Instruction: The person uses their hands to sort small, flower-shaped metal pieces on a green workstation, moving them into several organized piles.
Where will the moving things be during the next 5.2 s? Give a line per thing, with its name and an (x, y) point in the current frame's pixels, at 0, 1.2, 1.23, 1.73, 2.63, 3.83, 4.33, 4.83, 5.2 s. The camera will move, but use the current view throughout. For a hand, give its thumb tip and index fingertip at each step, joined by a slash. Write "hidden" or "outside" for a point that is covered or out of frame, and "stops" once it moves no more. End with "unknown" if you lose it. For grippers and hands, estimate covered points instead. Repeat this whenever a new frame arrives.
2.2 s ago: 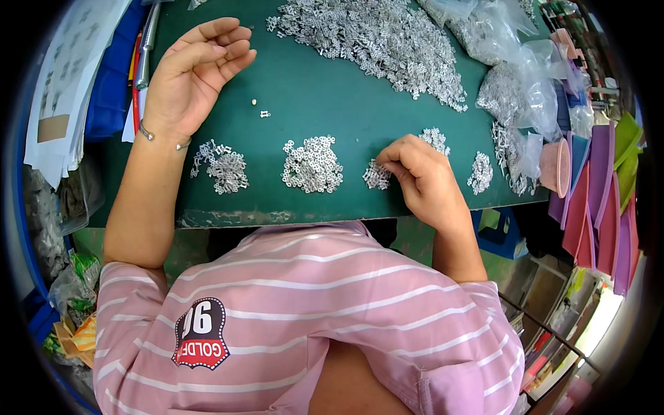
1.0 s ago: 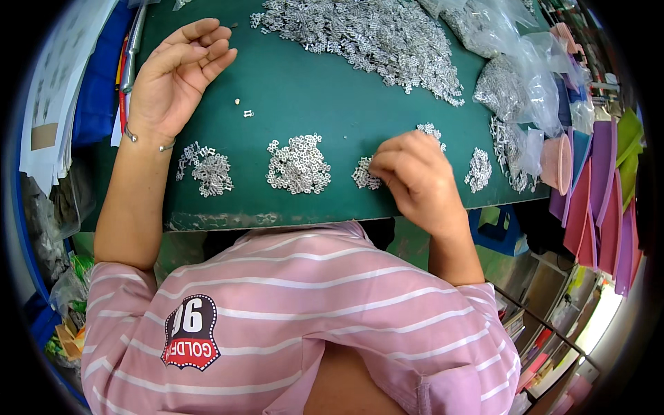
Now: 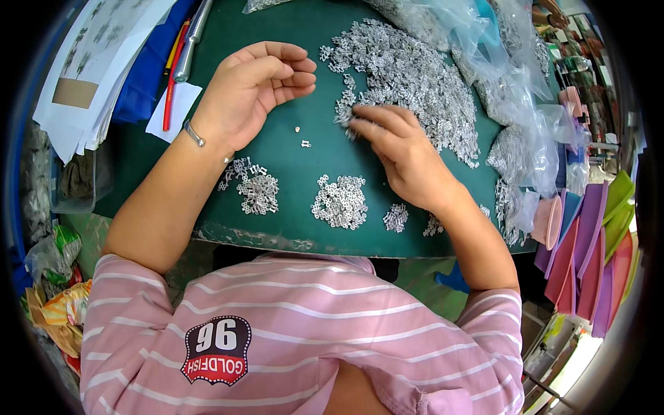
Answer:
small silver H-shaped metal link: (305, 143) (305, 143) (305, 143) (305, 143) (299, 128) hidden hidden hidden hidden
left hand: (284, 66)/(302, 55) (271, 59)/(291, 47) (271, 59)/(291, 47) (259, 44)/(277, 31) (187, 12)/outside (237, 37)/(252, 25) (237, 38)/(251, 26) (245, 38)/(258, 28) (239, 39)/(253, 28)
right hand: (383, 147)/(359, 122) (365, 135)/(360, 128) (368, 135)/(364, 127) (360, 129)/(356, 121) (305, 125)/(302, 120) (366, 125)/(362, 117) (304, 169)/(283, 159) (392, 119)/(387, 111) (393, 123)/(388, 116)

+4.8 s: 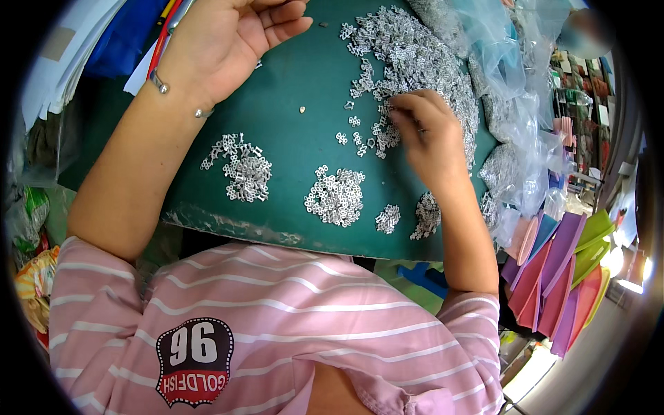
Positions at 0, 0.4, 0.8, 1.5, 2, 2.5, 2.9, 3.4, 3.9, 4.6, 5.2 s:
left hand: outside outside outside outside outside outside (267, 3)/outside (271, 2)/outside (268, 1)/outside (269, 7)/outside outside
right hand: (400, 116)/(397, 107) (400, 120)/(397, 112) (398, 117)/(395, 108) (404, 134)/(400, 127) (390, 131)/(391, 122) (404, 139)/(402, 131) (387, 135)/(383, 118) (407, 87)/(395, 64) (380, 86)/(365, 67) (398, 23)/(398, 14) (387, 98)/(361, 75)

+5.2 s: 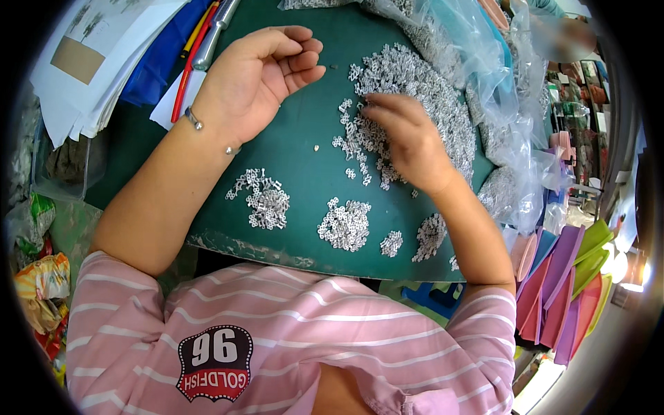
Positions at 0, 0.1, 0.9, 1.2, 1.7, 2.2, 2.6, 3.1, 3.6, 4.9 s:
left hand: (288, 44)/(304, 35) (290, 44)/(307, 36) (281, 46)/(290, 36) (284, 45)/(296, 35) (283, 43)/(294, 35) (285, 44)/(298, 35) (285, 44)/(299, 36) (275, 47)/(289, 39) (290, 58)/(307, 49) (345, 136)/(359, 129)
right hand: (391, 134)/(368, 114) (400, 131)/(386, 115) (435, 32)/(429, 21) (390, 101)/(393, 92) (443, 30)/(435, 26) (406, 97)/(406, 91) (397, 122)/(393, 115) (413, 189)/(401, 175) (364, 185)/(375, 180) (369, 172)/(370, 169)

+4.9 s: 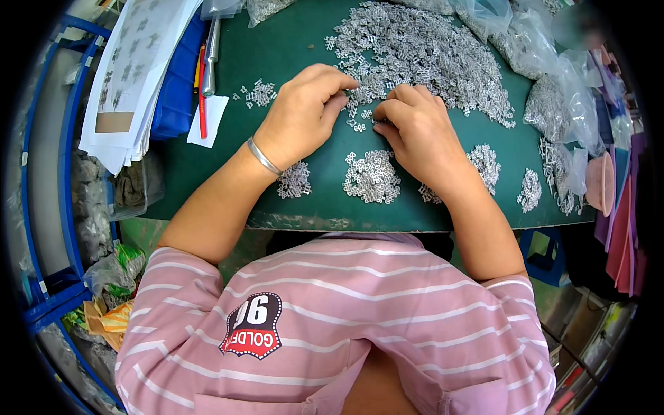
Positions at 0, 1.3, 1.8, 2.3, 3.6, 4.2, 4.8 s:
small flower-shaped metal piece: hidden (371, 123) (384, 149) hidden hidden hidden hidden
left hand: (343, 98)/(351, 86) (363, 117)/(364, 106) (371, 154)/(374, 142) (350, 116)/(344, 111) (311, 66)/(315, 61) (316, 70)/(319, 63) (318, 70)/(321, 64)
right hand: (384, 123)/(383, 119) (382, 127)/(378, 111) (392, 146)/(390, 137) (399, 137)/(396, 130) (351, 104)/(342, 101) (364, 101)/(357, 95) (397, 153)/(382, 148)

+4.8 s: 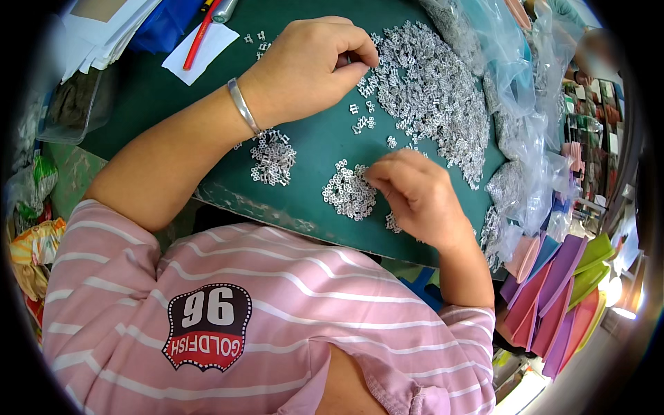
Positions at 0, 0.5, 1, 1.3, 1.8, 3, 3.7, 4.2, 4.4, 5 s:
left hand: (358, 62)/(363, 59) (356, 61)/(362, 56) (357, 61)/(363, 57) (337, 60)/(340, 56) (318, 55)/(323, 52) (347, 69)/(353, 65) (346, 72)/(351, 68) (344, 72)/(350, 67) (347, 73)/(351, 68) (350, 76)/(355, 72)
right hand: (385, 177)/(378, 169) (386, 126)/(382, 116) (430, 130)/(429, 120) (485, 196)/(486, 191) (495, 266)/(497, 266) (424, 174)/(426, 169) (418, 170)/(423, 167) (412, 169)/(415, 163) (410, 170)/(414, 166) (410, 165)/(410, 157)

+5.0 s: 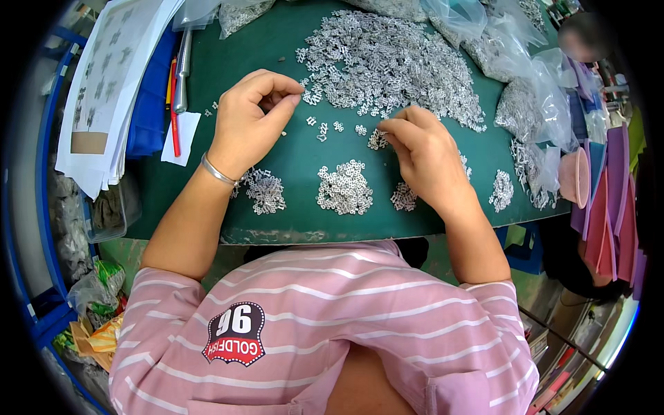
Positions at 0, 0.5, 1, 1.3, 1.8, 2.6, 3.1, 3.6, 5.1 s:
left hand: (293, 97)/(295, 92) (294, 99)/(296, 93) (294, 99)/(296, 93) (292, 99)/(295, 93) (293, 96)/(296, 91) (294, 95)/(296, 88) (297, 93)/(300, 87) (300, 94)/(303, 87) (283, 73)/(285, 64)
right hand: (393, 141)/(387, 134) (384, 138)/(380, 132) (390, 135)/(391, 127) (384, 141)/(382, 134) (386, 131)/(386, 126) (373, 154)/(365, 150) (375, 125)/(374, 117) (371, 121)/(365, 113) (343, 98)/(330, 93)

